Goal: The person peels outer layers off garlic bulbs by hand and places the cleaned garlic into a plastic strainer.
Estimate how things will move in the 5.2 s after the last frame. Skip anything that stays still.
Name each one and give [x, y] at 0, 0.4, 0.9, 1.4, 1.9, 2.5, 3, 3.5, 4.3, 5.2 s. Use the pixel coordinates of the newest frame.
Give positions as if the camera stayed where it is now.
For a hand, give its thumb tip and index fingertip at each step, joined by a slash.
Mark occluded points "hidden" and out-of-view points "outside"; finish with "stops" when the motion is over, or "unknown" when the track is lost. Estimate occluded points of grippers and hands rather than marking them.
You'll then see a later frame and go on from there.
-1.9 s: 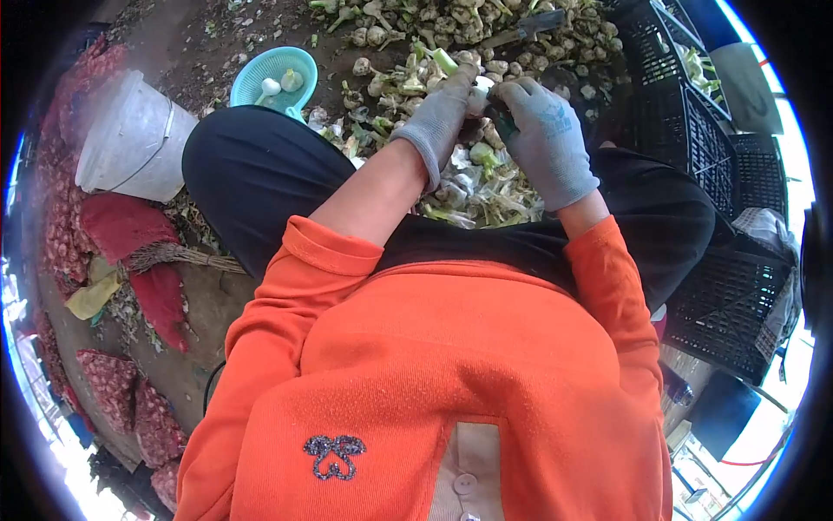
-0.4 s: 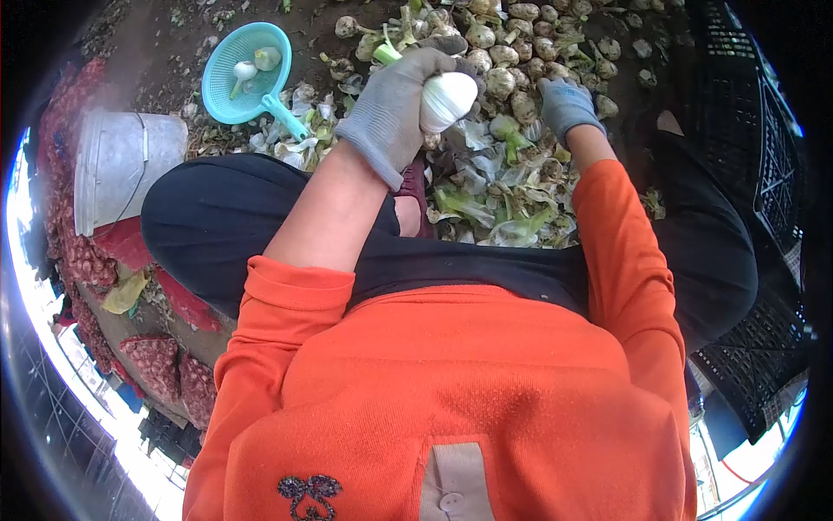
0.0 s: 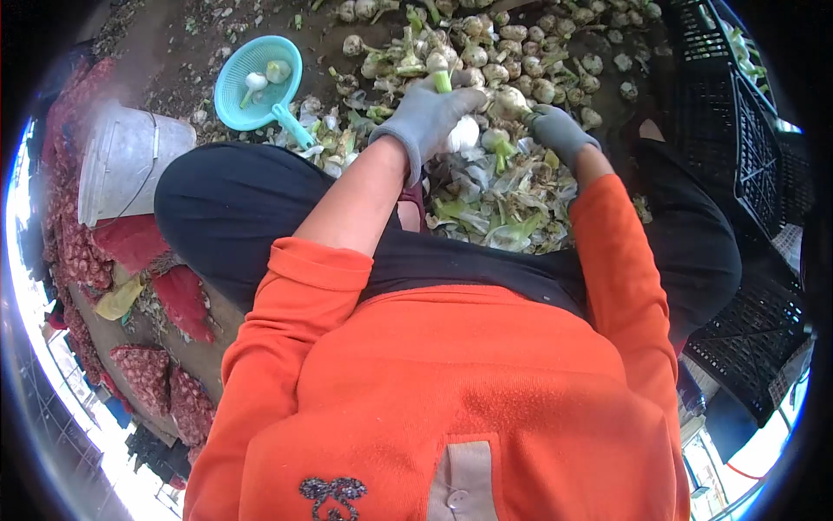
white garlic bulb with short green stem: [461, 133] [483, 168] [489, 174] [489, 171] [480, 185] [522, 198] [511, 177] [425, 171] [438, 125] [518, 177]
garlic bulb with green stem: [510, 102] [525, 143] [541, 130] [542, 113] [530, 130] [555, 150] [544, 84] [484, 112] [475, 81] [583, 132]
left hand: [487, 88]/[478, 87] [542, 128]/[540, 135] [526, 121]/[537, 142] [541, 132]/[537, 117] [516, 159]/[532, 102] [570, 177]/[572, 153] [553, 154]/[557, 142] [476, 141]/[441, 118] [466, 80]/[443, 79] [564, 96]/[580, 125]
right hand: [527, 122]/[526, 122] [552, 149]/[547, 155] [579, 165]/[551, 158] [566, 142]/[568, 116] [576, 135]/[580, 114] [586, 145]/[589, 127] [556, 166]/[555, 149] [558, 176]/[547, 153] [467, 98]/[484, 69] [596, 154]/[572, 156]

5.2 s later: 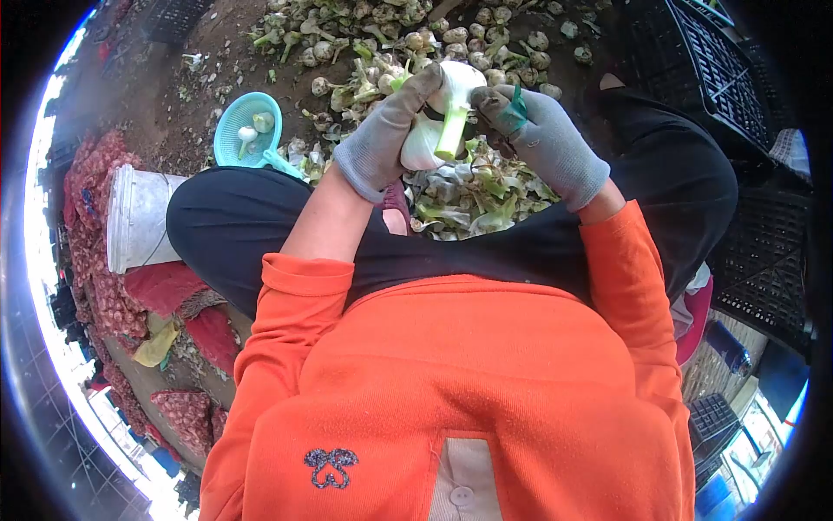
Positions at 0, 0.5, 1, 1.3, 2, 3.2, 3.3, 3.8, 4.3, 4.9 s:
white garlic bulb with short green stem: [422, 146] [424, 144] [421, 155] [422, 144] [423, 127] [415, 152] [424, 160] [394, 126] [460, 124] hidden
garlic bulb with green stem: [457, 86] [446, 85] [447, 98] [443, 84] [431, 74] [413, 94] [427, 108] [378, 81] [477, 81] hidden
left hand: [427, 64]/[470, 85] [421, 69]/[458, 93] [418, 69]/[468, 97] [415, 68]/[453, 91] [393, 60]/[437, 65] [384, 68]/[441, 85] [399, 74]/[452, 91] [350, 69]/[388, 68] [448, 92]/[425, 63] [338, 65]/[354, 59]
right hand: [479, 100]/[475, 114] [484, 99]/[490, 76] [476, 95]/[485, 91] [487, 92]/[480, 75] [485, 104]/[488, 79] [482, 91]/[462, 76] [473, 99]/[453, 92] [505, 96]/[484, 64] [498, 69]/[453, 77] [570, 2]/[555, 6]

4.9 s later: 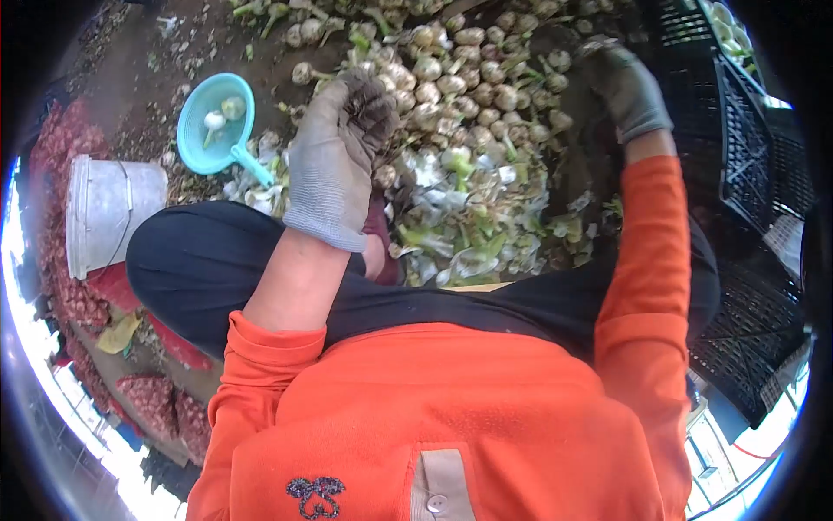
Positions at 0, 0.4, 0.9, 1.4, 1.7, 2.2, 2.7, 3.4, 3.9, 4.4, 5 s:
garlic bulb with green stem: hidden [511, 116] [513, 103] [471, 146] [462, 214] [479, 203] [478, 199] [518, 223] [498, 186] [503, 212] [499, 207]
left hand: [335, 87]/[357, 78] [326, 90]/[348, 82] [373, 106]/[394, 100] [485, 120]/[458, 147] [478, 152]/[458, 193] [474, 156]/[493, 175] [476, 204]/[495, 153] [471, 227]/[529, 171] [473, 171]/[502, 172] [506, 201]/[512, 196] [487, 162]/[513, 167]
right hand: [623, 45]/[604, 42] [526, 89]/[517, 72] [529, 107]/[527, 91] [478, 169]/[486, 162] [475, 211]/[481, 196] [510, 210]/[495, 186] [511, 173]/[503, 156] [585, 155]/[580, 134] [523, 216]/[522, 193] [521, 222]/[534, 208] [577, 196]/[558, 178]

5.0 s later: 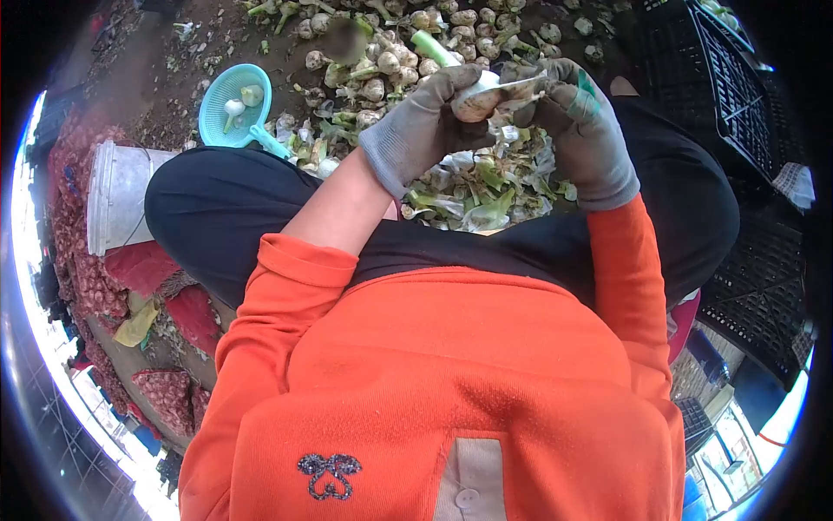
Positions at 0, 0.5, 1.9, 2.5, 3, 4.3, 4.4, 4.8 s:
garlic bulb with green stem: [476, 95] [431, 77] [336, 79] [349, 116] [369, 87] [234, 125] stops
garlic bulb with long green stalk: hidden hidden hidden hidden hidden [408, 46] [393, 43] [408, 66]
left hand: [466, 75]/[494, 85] [403, 55]/[441, 60] [262, 58]/[281, 46] [300, 56]/[322, 48] [315, 49]/[338, 41] [306, 53]/[330, 51] [323, 46]/[341, 47] [394, 27]/[422, 46]
right hand: [549, 88]/[531, 81] [477, 187]/[480, 166] [465, 90]/[460, 71] [399, 81]/[406, 67] [441, 57]/[453, 56] [396, 64]/[412, 46] [384, 49]/[403, 28] [432, 74]/[463, 69]

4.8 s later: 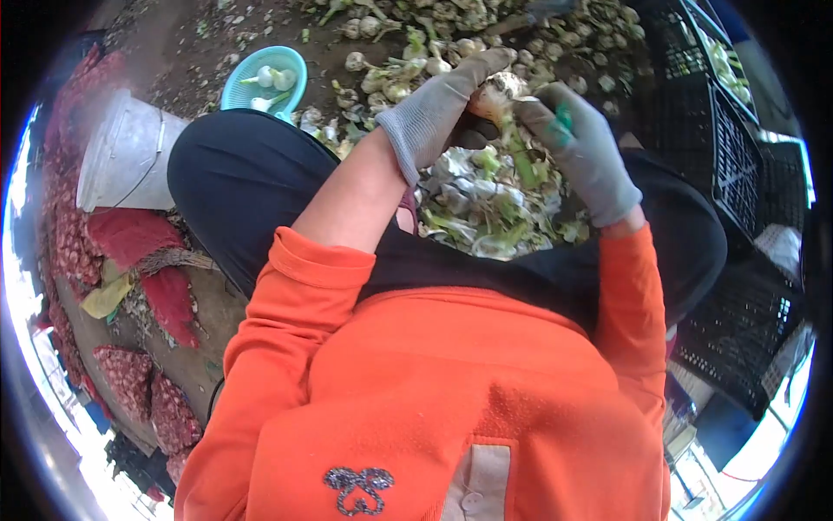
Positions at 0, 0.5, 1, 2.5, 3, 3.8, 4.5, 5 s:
garlic bulb with long green stalk: [496, 96] [527, 110] [513, 116] [527, 124] [535, 136] [459, 71] [458, 108] [441, 95]
left hand: [503, 60]/[509, 82] [529, 66]/[551, 88] [532, 131]/[525, 107] [509, 90]/[534, 108] [528, 107]/[541, 119] [431, 29]/[471, 30] [455, 85]/[460, 83] [437, 58]/[449, 58]
right hand: [519, 111]/[536, 112] [578, 133]/[559, 128] [534, 138]/[537, 122] [542, 176]/[548, 163] [600, 142]/[582, 128] [515, 150]/[508, 138] [502, 148]/[515, 140] [555, 169]/[562, 162]

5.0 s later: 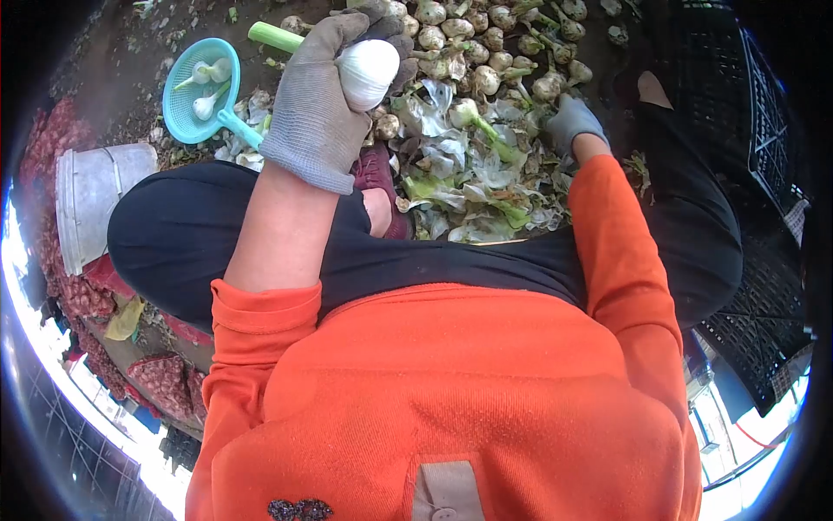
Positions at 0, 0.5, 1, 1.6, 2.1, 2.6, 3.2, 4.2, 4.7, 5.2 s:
garlic bulb with long green stalk: [368, 72] [145, 92] [97, 82] [176, 31] [430, 227] [407, 196] [413, 142] [435, 221] [402, 146] [452, 146]
large garlic bulb with thick green stalk: hidden hidden hidden outside [501, 124] [498, 137] [466, 88] [514, 94] [463, 36] [503, 89]
left hand: [348, 22]/[369, 15] [104, 50]/[130, 9] unknown
right hand: [555, 113]/[564, 103] [541, 77]/[542, 69] [361, 8]/outside outside [532, 206]/[562, 166] [589, 242]/[541, 205] [533, 127]/[531, 87] [612, 87]/[616, 47] [543, 177]/[542, 146] [549, 141]/[560, 119]

